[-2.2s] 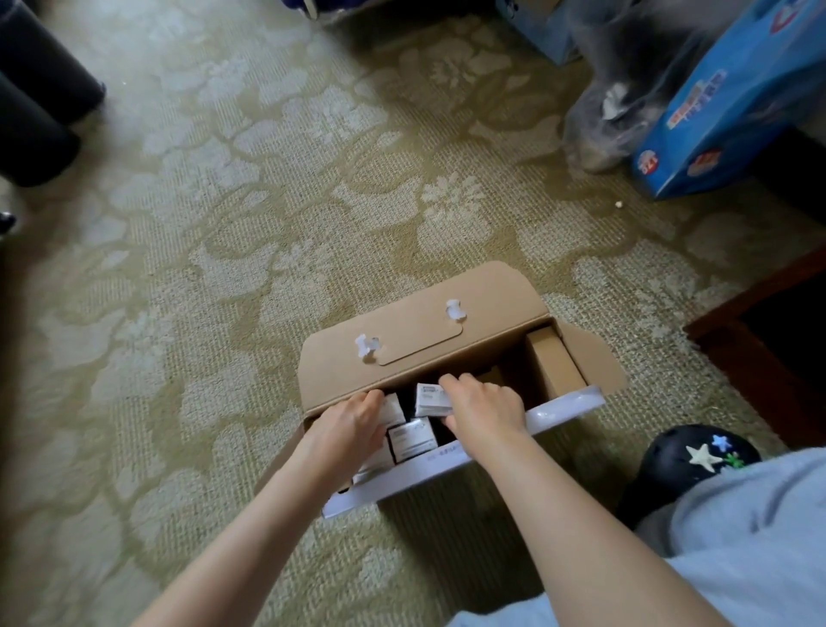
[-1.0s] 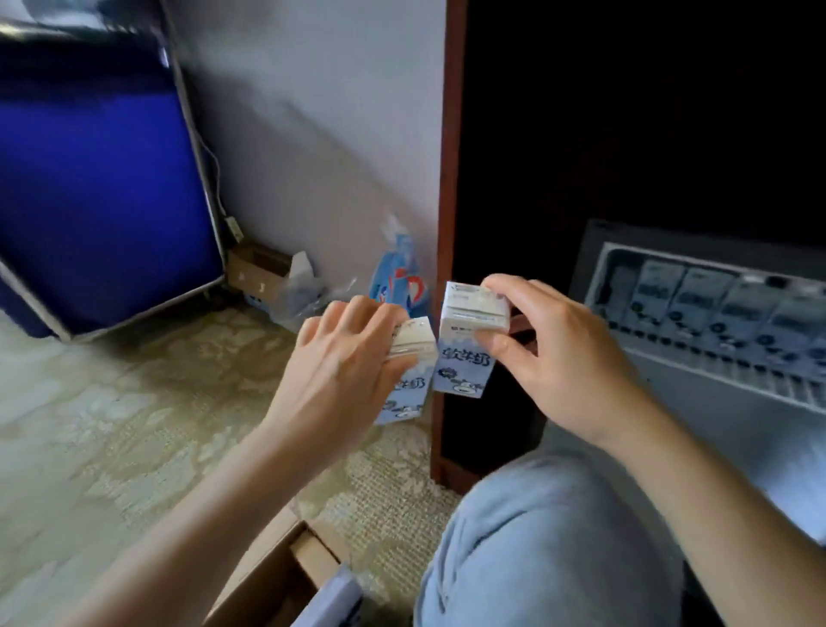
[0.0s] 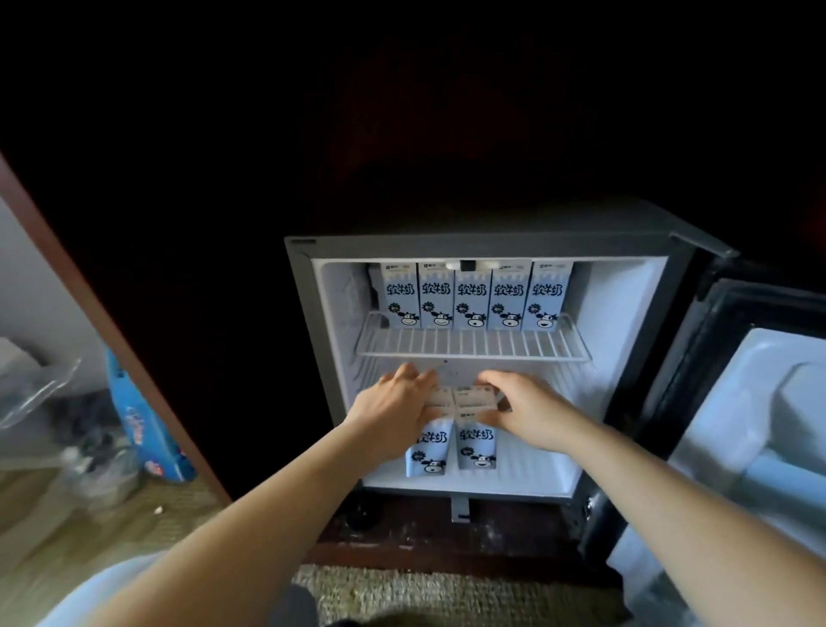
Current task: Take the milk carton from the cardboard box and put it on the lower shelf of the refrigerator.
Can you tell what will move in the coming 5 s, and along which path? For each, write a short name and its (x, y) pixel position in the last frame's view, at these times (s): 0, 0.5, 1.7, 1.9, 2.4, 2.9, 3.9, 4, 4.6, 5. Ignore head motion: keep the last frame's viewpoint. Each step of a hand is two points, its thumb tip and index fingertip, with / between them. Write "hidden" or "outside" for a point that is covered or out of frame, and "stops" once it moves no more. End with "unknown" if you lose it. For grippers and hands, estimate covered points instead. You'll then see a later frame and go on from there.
blue and white milk carton: (431, 440) (426, 447) (426, 429) (427, 415) (428, 398) stops
blue and white milk carton: (476, 430) (453, 446) (455, 428) (456, 414) (455, 398) stops
left hand: (438, 407)/(432, 381) (418, 432)/(422, 412) (420, 438)/(410, 413) (422, 424)/(415, 402) (424, 402)/(413, 379) (432, 416)/(421, 414) (177, 444)/(183, 434) (91, 510)/(105, 493) outside outside
right hand: (472, 418)/(469, 392) (456, 444)/(453, 422) (450, 438)/(458, 421) (449, 423)/(458, 406) (450, 403)/(462, 389) (453, 420)/(465, 421) (201, 432)/(220, 422) (101, 494)/(131, 467) outside outside

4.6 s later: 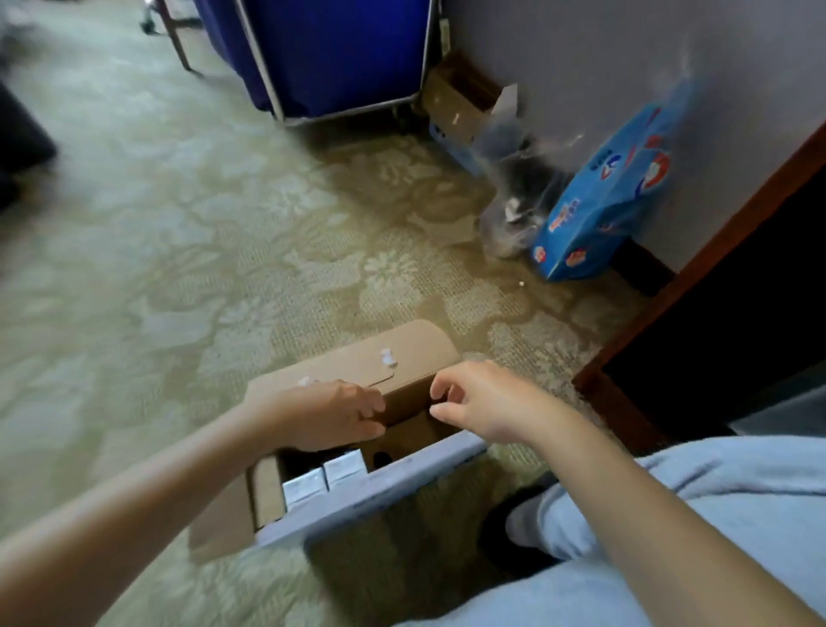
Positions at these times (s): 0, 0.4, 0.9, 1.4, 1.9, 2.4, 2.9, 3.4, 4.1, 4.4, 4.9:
blue and white milk carton: (305, 489) (306, 486) (306, 471) (305, 464) (318, 463) (326, 461) (376, 379) (755, 309) outside outside outside
blue and white milk carton: (345, 471) (345, 471) (341, 475) (334, 462) (343, 456) (351, 452) (419, 379) (779, 340) outside outside outside
left hand: (384, 425)/(384, 410) (320, 477)/(315, 467) (302, 462)/(303, 466) (310, 471)/(301, 458) (313, 492)/(314, 458) (321, 490)/(328, 452) (388, 396)/(388, 361) (709, 337)/(722, 284) outside outside outside
right hand: (424, 403)/(427, 392) (377, 457)/(365, 439) (343, 473)/(344, 463) (333, 455)/(333, 442) (341, 444)/(343, 441) (353, 455)/(348, 429) (417, 381)/(410, 341) (727, 356)/(765, 289) outside outside outside

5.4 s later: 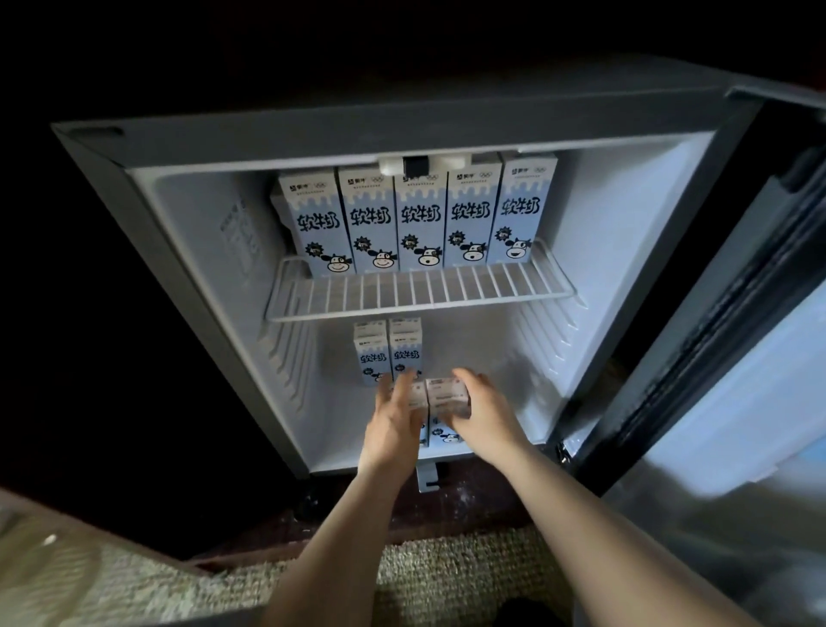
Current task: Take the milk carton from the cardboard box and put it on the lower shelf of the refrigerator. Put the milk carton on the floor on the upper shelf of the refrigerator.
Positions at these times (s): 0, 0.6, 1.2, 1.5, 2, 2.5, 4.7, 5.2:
blue and white milk carton: (417, 414) (423, 402) (446, 365) (442, 355) stops
blue and white milk carton: (448, 410) (461, 395) (480, 360) (476, 351) (471, 346) stops
left hand: (415, 410)/(416, 365) (411, 416)/(412, 415) (429, 378)/(436, 384) (424, 377)/(434, 381) (419, 370)/(432, 374) (433, 384)/(436, 402) outside outside
right hand: (446, 414)/(449, 369) (443, 413)/(456, 396) (454, 374)/(483, 370) (452, 365)/(478, 360) (450, 354)/(469, 347) (465, 366)/(477, 371) outside outside

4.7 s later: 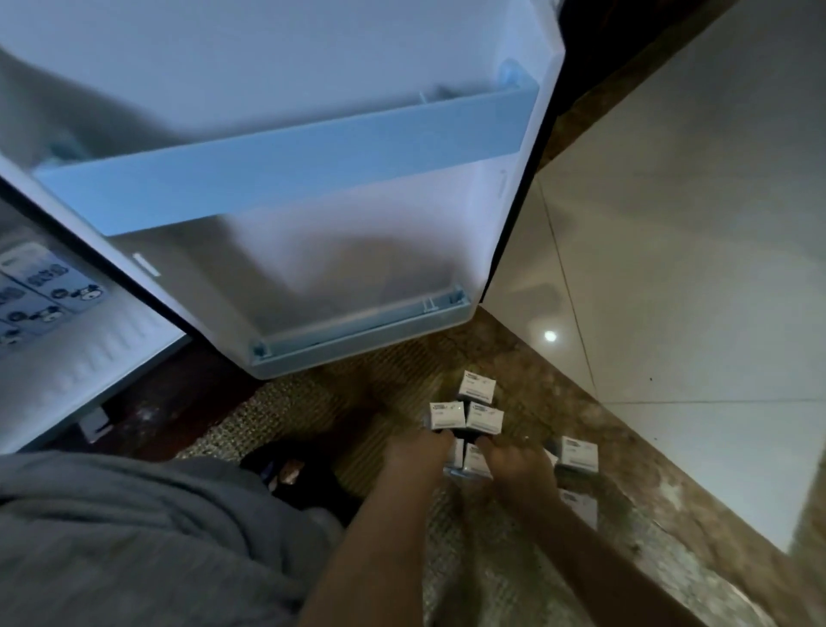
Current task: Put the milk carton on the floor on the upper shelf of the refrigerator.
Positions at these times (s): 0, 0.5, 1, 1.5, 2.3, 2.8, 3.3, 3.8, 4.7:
blue and white milk carton: (453, 455) (456, 460) (433, 462) (255, 387) outside outside outside outside outside
blue and white milk carton: (478, 460) (474, 461) (474, 478) (303, 440) hidden outside outside outside outside
left hand: (442, 462)/(442, 441) (439, 445)/(441, 431) (440, 437)/(438, 411) (228, 379)/(246, 317) unknown
right hand: (489, 504)/(488, 469) (483, 540)/(485, 489) (465, 455)/(456, 421) (322, 359)/(326, 327) unknown

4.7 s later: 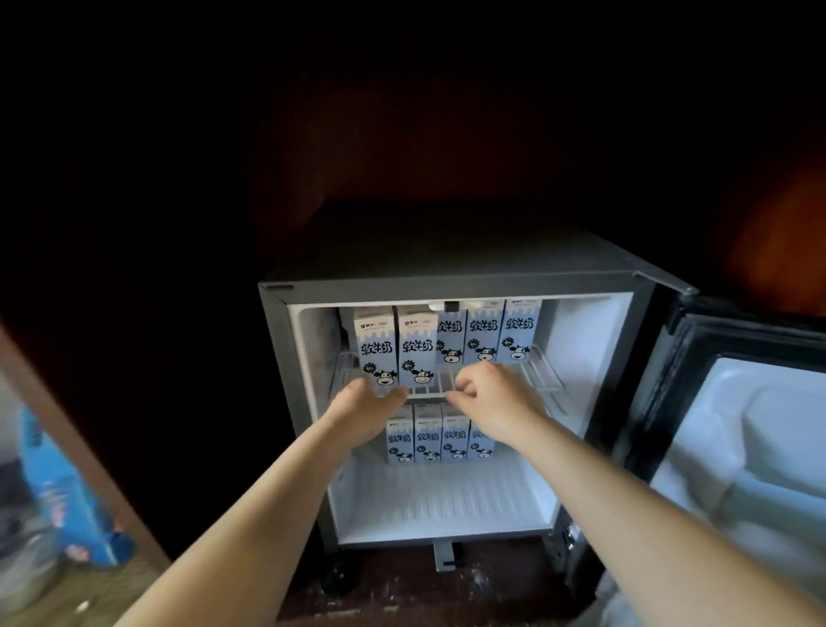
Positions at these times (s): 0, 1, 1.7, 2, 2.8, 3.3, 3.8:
left hand: (405, 386)/(386, 402) outside outside outside outside outside outside
right hand: (444, 390)/(456, 401) outside outside outside outside outside outside

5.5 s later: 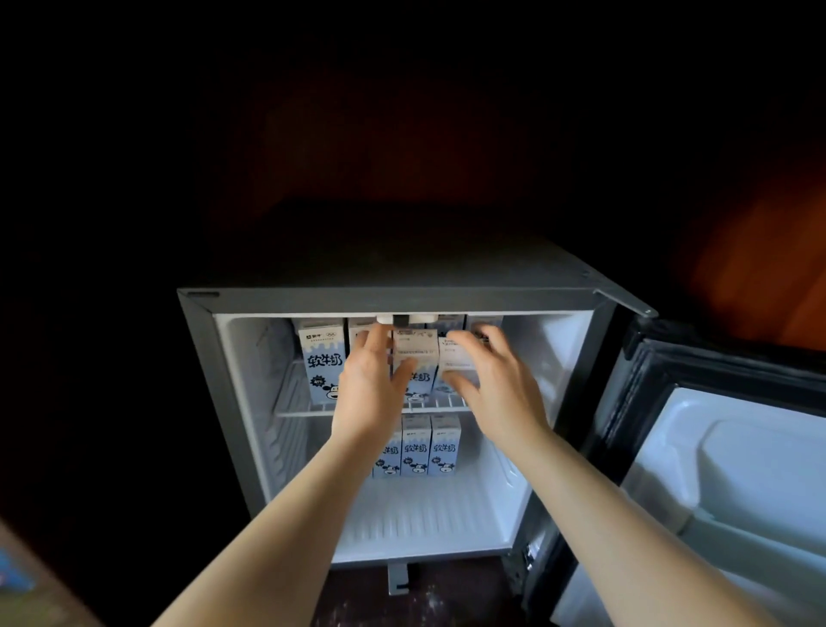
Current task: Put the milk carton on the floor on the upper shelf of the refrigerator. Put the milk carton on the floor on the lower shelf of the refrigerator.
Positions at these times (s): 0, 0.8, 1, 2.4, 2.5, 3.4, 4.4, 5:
blue and white milk carton: (416, 361) (411, 364) (410, 364) (448, 399) stops
left hand: (410, 355)/(397, 329) (393, 361)/(384, 385) (389, 368)/(381, 387) (673, 513)/(645, 492) (786, 579)/(744, 536) outside outside outside
right hand: (444, 369)/(447, 330) (440, 359)/(466, 383) (441, 356)/(467, 380) (697, 499)/(694, 487) (791, 548)/(785, 541) outside outside outside

